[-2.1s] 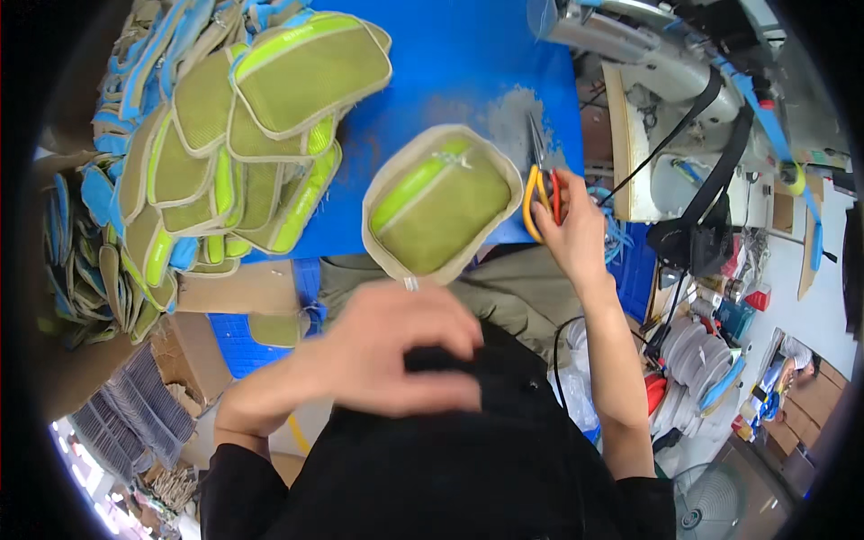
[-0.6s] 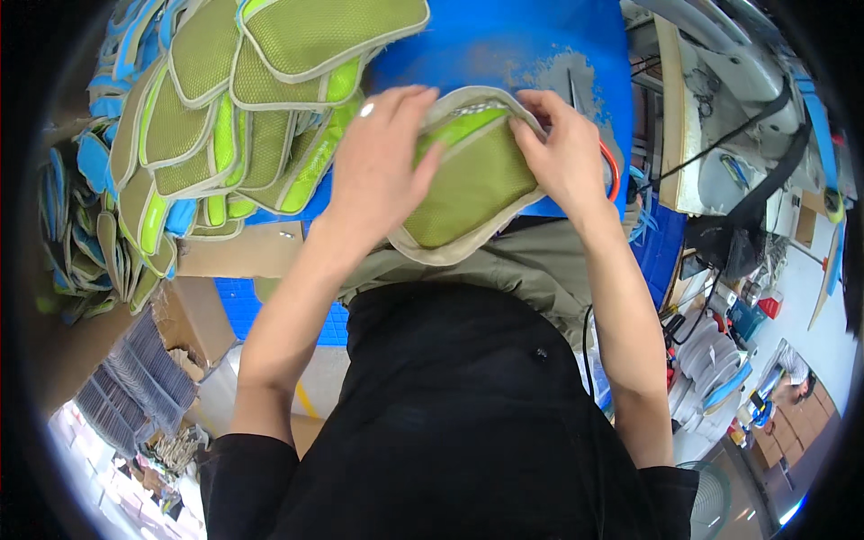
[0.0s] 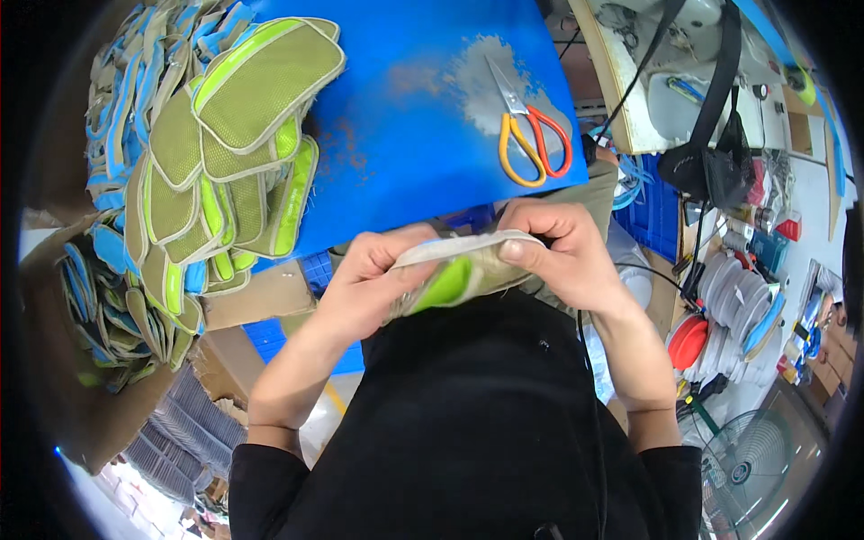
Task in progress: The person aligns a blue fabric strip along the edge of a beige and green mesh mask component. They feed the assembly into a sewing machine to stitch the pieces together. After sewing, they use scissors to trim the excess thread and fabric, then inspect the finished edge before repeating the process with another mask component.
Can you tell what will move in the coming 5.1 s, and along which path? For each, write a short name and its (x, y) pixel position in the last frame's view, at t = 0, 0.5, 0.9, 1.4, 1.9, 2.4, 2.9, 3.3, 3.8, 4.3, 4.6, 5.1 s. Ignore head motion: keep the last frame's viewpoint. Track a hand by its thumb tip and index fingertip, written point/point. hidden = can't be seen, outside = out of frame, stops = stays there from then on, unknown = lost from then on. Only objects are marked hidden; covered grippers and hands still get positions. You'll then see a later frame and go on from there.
green mesh zip pouch with beige sides: (456, 270) (459, 273) (473, 245) (484, 225) (501, 245) (494, 237) (518, 225) (496, 201) (434, 202) (444, 110) outside outside
left hand: (433, 262)/(460, 253) (395, 249)/(444, 246) (475, 208)/(496, 226) (392, 200)/(398, 180) (377, 228)/(431, 224) (372, 202)/(426, 206) (397, 199)/(454, 185) (349, 171)/(391, 152) (341, 163)/(384, 145) (305, 60)/(346, 49) (318, 27)/(295, 22) (370, 162)/(368, 140)
right hand: (500, 242)/(504, 253) (507, 208)/(505, 262) (483, 192)/(505, 216) (586, 156)/(562, 166) (617, 162)/(594, 157) (622, 160)/(594, 151) (591, 150)/(551, 152) (624, 158)/(578, 146) (600, 162)/(567, 151) (575, 158)/(543, 149) (552, 199)/(543, 181) (544, 274)/(555, 276)

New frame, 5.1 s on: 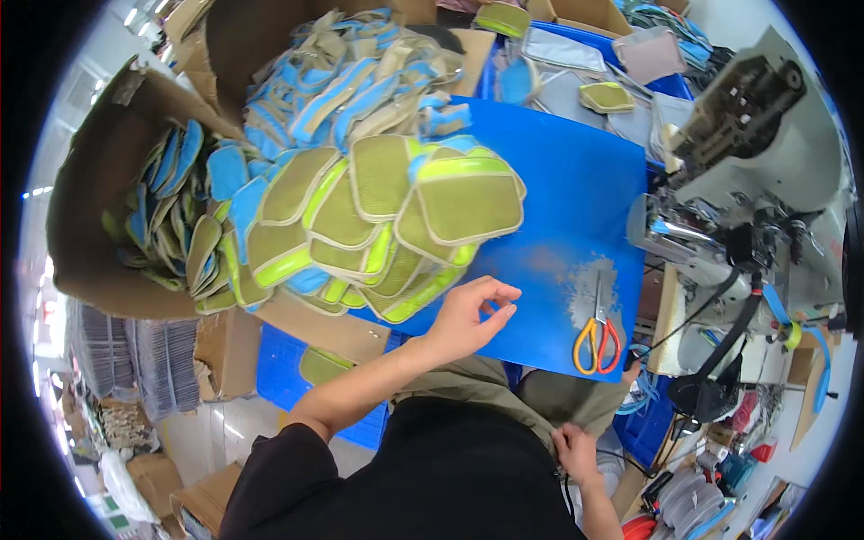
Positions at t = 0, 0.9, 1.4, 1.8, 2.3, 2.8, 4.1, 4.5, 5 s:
scissors with red and yellow handles: (598, 320) (598, 320) (598, 320) (598, 320) (598, 320) (598, 320) (596, 341) (662, 337) (660, 316)
blue and beige fabric strip loop: hidden (321, 77) (406, 208) (530, 313) (538, 378) (510, 339) (589, 204) (604, 214) (605, 211)
blue and beige fabric strip loop: hidden (369, 107) (396, 185) (341, 205) (355, 132) (355, 106) stops
left hand: (511, 310)/(518, 296) (307, 76)/(305, 80) (306, 148)/(353, 129) (481, 246)/(494, 239) (289, 80)/(285, 79) (498, 276)/(536, 303) (641, 234)/(635, 207) (647, 230)/(636, 202) (648, 228)/(641, 211)
right hand: (552, 437)/(559, 441) (550, 406)/(554, 405) (487, 323)/(512, 286) (529, 380)/(544, 380) (535, 389)/(538, 380) (515, 381)/(522, 357) (583, 375)/(604, 335) (675, 379)/(659, 312) (662, 356)/(659, 297)

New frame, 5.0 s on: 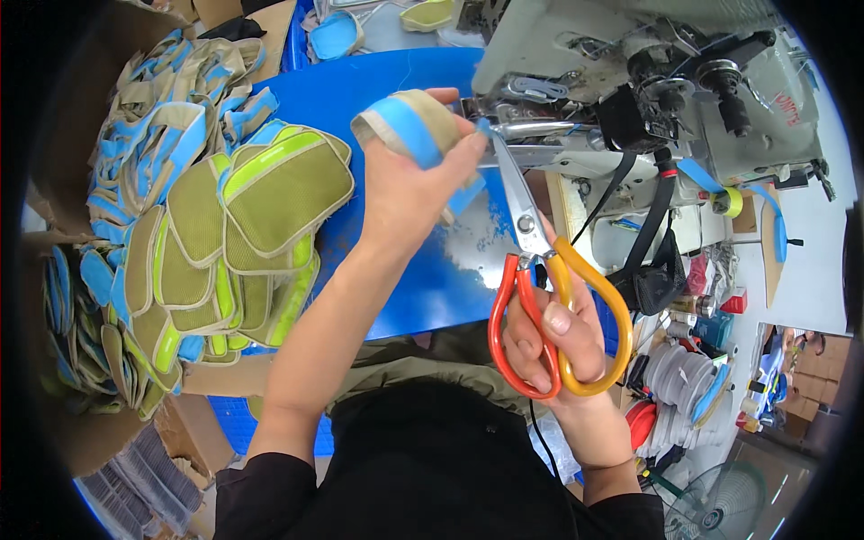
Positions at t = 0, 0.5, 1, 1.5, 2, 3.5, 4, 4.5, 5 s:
scissors with red and yellow handles: (535, 246) (503, 240) (499, 259) (477, 258) (470, 240) stops
blue and beige fabric strip loop: (416, 142) (427, 148) (422, 162) (365, 270) (378, 284) (410, 299) (397, 293) (414, 318) (406, 374)
left hand: (481, 139)/(467, 120) (479, 130)/(469, 107) (438, 130)/(442, 108) (296, 200)/(354, 187) (267, 127)/(304, 138) (422, 306)/(384, 213) (438, 306)/(388, 207) (290, 220)/(287, 223) (343, 187)/(353, 181)
right hand: (546, 308)/(527, 219) (498, 303)/(508, 218) (489, 319)/(502, 229) (464, 321)/(480, 272) (447, 390)/(467, 378) (447, 329)/(450, 320) (448, 320)/(448, 317) (446, 343)/(450, 338) (427, 409)/(421, 405)

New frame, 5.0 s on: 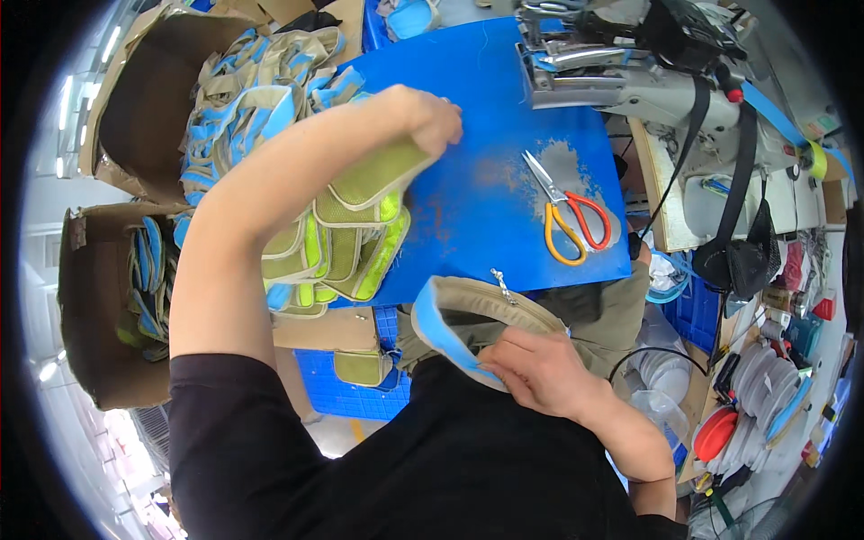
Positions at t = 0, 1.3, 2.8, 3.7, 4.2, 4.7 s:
blue and beige fabric strip loop: (479, 328) (451, 339) (477, 270) (481, 277) (479, 274) (472, 249)
green mesh panel with lime stripe: (385, 165) (432, 171) (492, 228) (488, 252) (488, 250) (486, 209)
left hand: (432, 151)/(443, 145) (373, 158)/(355, 143) (454, 245)/(446, 234) (444, 249)/(428, 251) (446, 245)/(417, 250) (462, 198)/(425, 183)
right hand: (496, 368)/(489, 361) (473, 365)/(470, 360) (527, 278)/(533, 265) (522, 279)/(541, 278) (525, 273)/(553, 281) (519, 262)/(505, 245)

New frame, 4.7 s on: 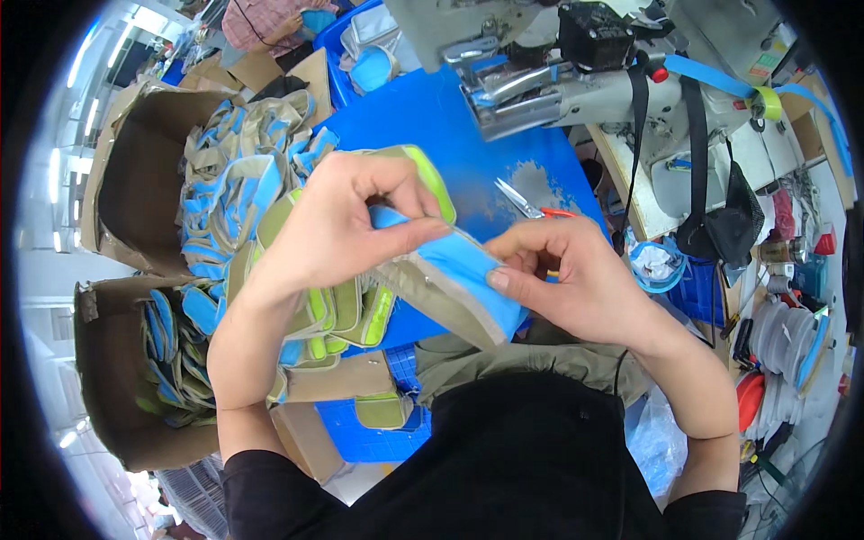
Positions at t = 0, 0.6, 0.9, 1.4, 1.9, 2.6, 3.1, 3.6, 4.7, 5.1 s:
blue and beige fabric strip loop: (452, 279) (448, 188) (444, 167) (451, 161) (471, 143) (474, 161) (403, 59) (481, 194) (471, 198) (487, 190)
green mesh panel with lime stripe: (452, 243) (517, 220) (511, 201) (496, 190) (509, 181) (508, 149) (474, 149) (512, 180) (492, 160) (511, 158)
left hand: (436, 237)/(401, 230) (443, 118)/(453, 81) (445, 71)/(446, 50) (431, 93)/(442, 63) (490, 150)/(487, 140) (486, 191)/(497, 172) (362, 58)/(365, 32) (501, 283)/(530, 255) (474, 171)/(434, 115) (469, 174)/(453, 115)
right hand: (497, 282)/(482, 270) (498, 171)/(479, 166) (495, 137)/(479, 136) (491, 119)/(490, 123) (505, 143)/(491, 146) (545, 187)/(530, 190) (513, 200)/(528, 190) (508, 191)/(525, 193) (503, 276)/(507, 290) (519, 267)/(521, 282)

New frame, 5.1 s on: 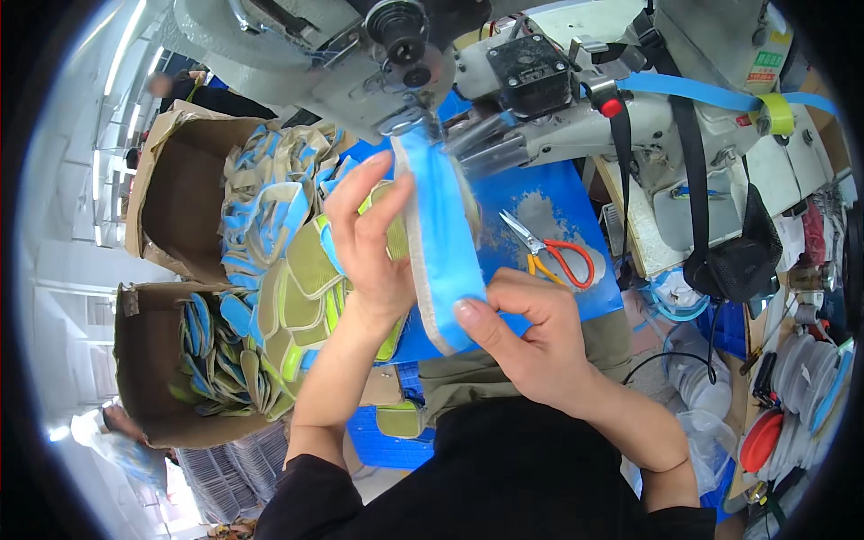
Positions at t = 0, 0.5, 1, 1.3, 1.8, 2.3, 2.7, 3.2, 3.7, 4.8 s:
blue and beige fabric strip loop: (441, 240) (425, 221) (444, 204) (437, 205) (434, 181) (438, 224) (418, 210) (434, 194) (441, 200) (448, 199)
green mesh panel with lime stripe: (466, 209) (453, 196) hidden hidden hidden hidden (443, 193) hidden hidden hidden
left hand: (440, 220)/(405, 176) (438, 217)/(422, 198) (464, 233)/(464, 213) (440, 222)/(451, 199) (455, 196)/(466, 182) (441, 213)/(458, 193) (423, 196)/(412, 174) (454, 215)/(454, 199) (451, 204)/(455, 184) (445, 210)/(453, 186)
right hand: (462, 313)/(472, 324) (454, 222)/(465, 208) (476, 234)/(481, 221) (470, 221)/(473, 208) (490, 222)/(487, 227) (464, 236)/(472, 253) (456, 216)/(469, 210) (456, 207)/(466, 193) (458, 204)/(465, 182) (470, 209)/(466, 188)

